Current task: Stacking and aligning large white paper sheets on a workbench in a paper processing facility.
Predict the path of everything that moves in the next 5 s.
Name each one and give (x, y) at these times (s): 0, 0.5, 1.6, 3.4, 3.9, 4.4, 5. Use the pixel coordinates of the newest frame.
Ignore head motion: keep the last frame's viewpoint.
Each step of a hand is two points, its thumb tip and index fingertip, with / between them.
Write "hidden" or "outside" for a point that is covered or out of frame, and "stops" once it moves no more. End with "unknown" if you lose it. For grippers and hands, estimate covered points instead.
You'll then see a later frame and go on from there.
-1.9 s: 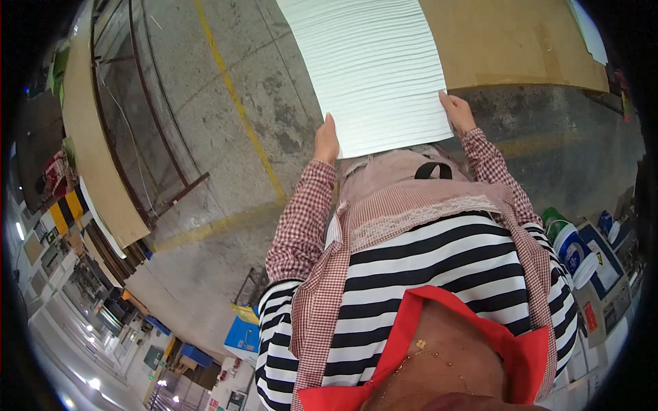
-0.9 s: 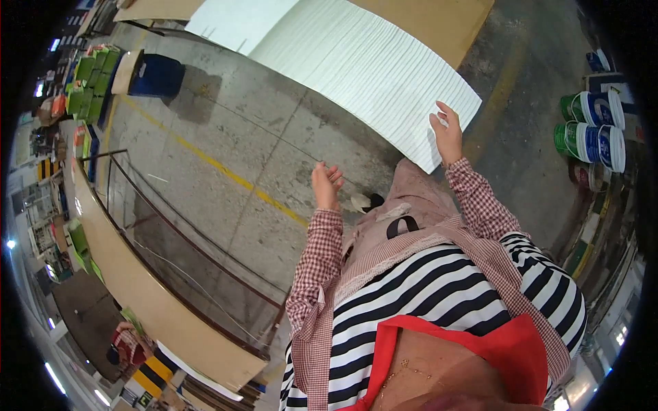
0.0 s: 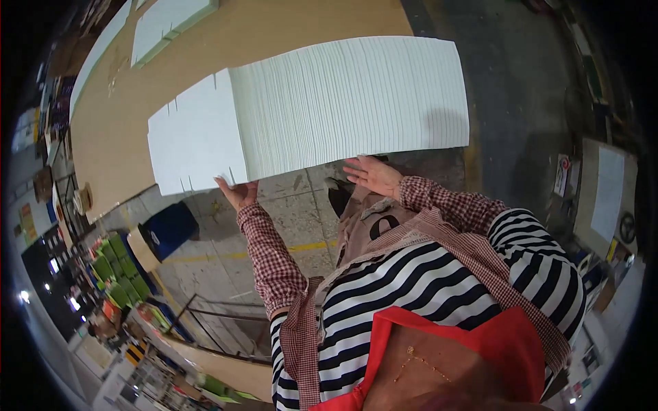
fanned stack of white paper sheets: (303, 111) (302, 103) (300, 105) (302, 102) (298, 102) (296, 106) (281, 98)
left hand: (214, 179)/(231, 165) (221, 170)/(231, 160) (223, 166)/(233, 158) (231, 175)/(220, 135) (242, 185)/(244, 147) (243, 181)/(241, 141) (236, 183)/(240, 152)
right hand: (361, 157)/(350, 156) (343, 146)/(337, 143) (344, 140)/(339, 138) (381, 135)/(402, 133) (392, 114)/(405, 118) (355, 141)/(364, 127) (312, 147)/(327, 140)

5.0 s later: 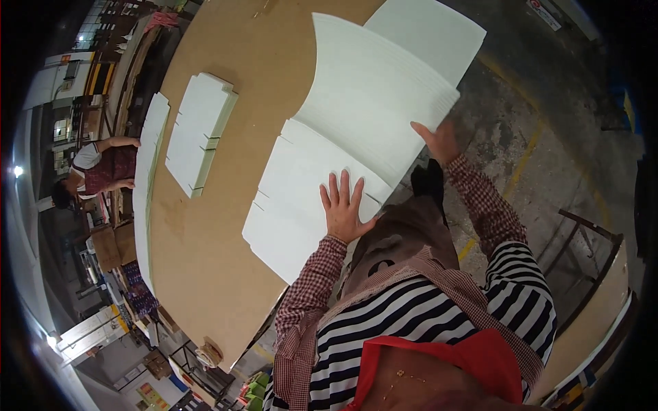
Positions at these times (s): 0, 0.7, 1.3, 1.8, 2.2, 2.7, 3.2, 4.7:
left hand: (375, 216)/(360, 179) (372, 220)/(355, 185) (370, 222)/(352, 187) (366, 224)/(350, 190) (365, 227)/(349, 193) (364, 229)/(348, 195) stops
right hand: (416, 124)/(419, 113) (409, 126)/(408, 117) (408, 131)/(407, 119) (413, 124)/(409, 120) (410, 128)/(407, 122) (415, 123)/(408, 116) (423, 109)/(415, 104) (418, 120)/(421, 130)

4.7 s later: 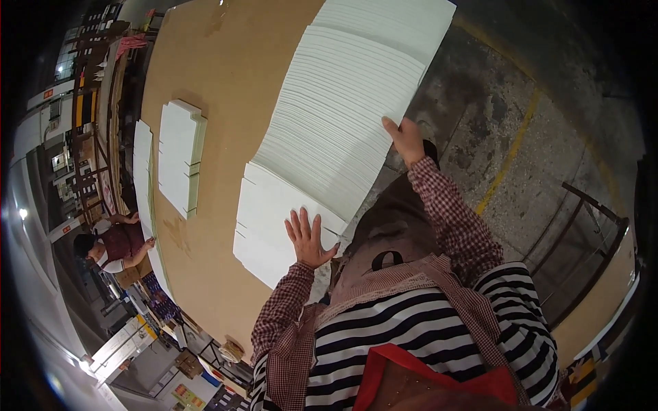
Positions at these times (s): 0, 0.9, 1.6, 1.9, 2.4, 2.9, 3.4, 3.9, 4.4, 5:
fanned stack of white paper sheets: (321, 144) (311, 151) (310, 169) (309, 169) (308, 170) (303, 177) (312, 171) (316, 162) (327, 151) (333, 150)
left hand: (339, 242)/(317, 213) (340, 242)/(319, 213) (340, 239)/(319, 212) (339, 241)/(319, 212) (339, 241)/(317, 213) (336, 243)/(314, 217) (337, 244)/(314, 218) (331, 249)/(311, 221) (277, 99)/(279, 97) (292, 94)/(281, 92)
right hand: (384, 122)/(391, 131) (398, 90)/(408, 79) (366, 155)/(370, 142) (367, 142)/(366, 134) (362, 164)/(363, 153) (358, 171)/(360, 159) (364, 156)/(363, 148) (371, 152)/(379, 137) (401, 146)/(378, 141) (401, 146)/(380, 149)

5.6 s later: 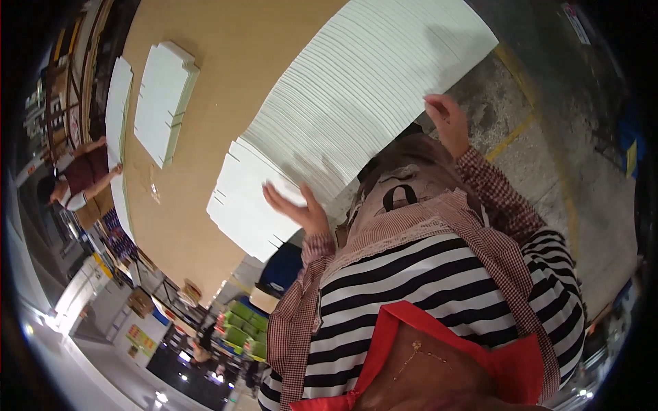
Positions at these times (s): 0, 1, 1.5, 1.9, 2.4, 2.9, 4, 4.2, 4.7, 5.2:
fanned stack of white paper sheets: (324, 118) (317, 137) (317, 137) (315, 132) (317, 128) (317, 129) (318, 123) (314, 123) (312, 125) (323, 126)
left hand: (303, 186)/(271, 186) (298, 206)/(312, 181) (379, 146)/(396, 130) (375, 140)/(387, 128) (373, 142)/(381, 127) (367, 159)/(368, 138) (352, 162)/(366, 137) (349, 160)/(365, 137) (348, 162)/(365, 144) (358, 151)/(373, 146)
right hand: (429, 109)/(429, 102) (403, 102)/(402, 92) (363, 95)/(369, 104) (368, 88)/(373, 87) (367, 65)/(369, 62) (271, 49)/(284, 44) (262, 100)/(251, 88) (262, 101)/(250, 90) (264, 102)/(247, 92) (276, 87)/(284, 73)

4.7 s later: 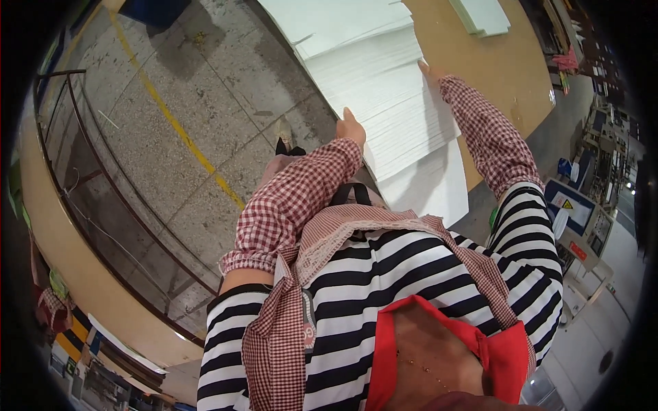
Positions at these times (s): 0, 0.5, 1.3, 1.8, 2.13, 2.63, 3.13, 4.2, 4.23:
fanned stack of white paper sheets: (372, 82) (372, 93) (361, 77) (372, 75) (369, 77) (367, 76) (364, 70) (365, 58) (366, 58)
left hand: (343, 109)/(348, 127) (348, 121)/(340, 133) (338, 117)/(329, 127) (348, 126)/(345, 130) (352, 129)/(340, 130) (354, 135)/(345, 136) (340, 117)/(330, 127) (332, 95)/(342, 105) (332, 94)/(342, 103)
right hand: (420, 62)/(432, 53) (432, 83)/(432, 90) (426, 90)/(429, 94) (441, 109)/(439, 111) (436, 118)/(432, 120) (439, 112)/(432, 117) (447, 111)/(425, 102) (453, 120)/(433, 102) (467, 119)/(448, 100)

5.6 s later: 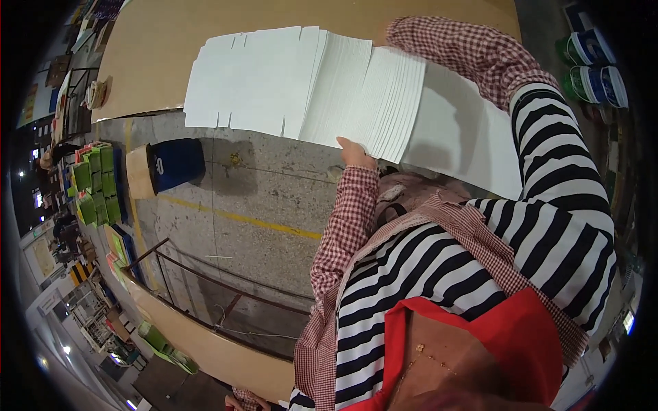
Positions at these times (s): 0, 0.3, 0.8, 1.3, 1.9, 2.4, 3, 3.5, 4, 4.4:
fanned stack of white paper sheets: (339, 92) (338, 91) (350, 94) (353, 98) (357, 93) stops
left hand: (339, 139)/(356, 140) (341, 137)/(357, 141) (343, 139)/(357, 143) (343, 143)/(357, 148) (350, 144)/(356, 145) (352, 142)/(359, 149) (350, 141)/(357, 151) (356, 144)/(364, 150) (350, 139)/(361, 156) (348, 138)/(362, 158)
right hand: (368, 46)/(368, 36) (373, 47)/(373, 36) (397, 52)/(398, 47) (403, 63)/(410, 57) (422, 99)/(421, 97) (408, 128)/(405, 135) (402, 133)/(405, 145) (405, 135)/(403, 132) (397, 123)/(398, 133) (394, 127)/(395, 140)

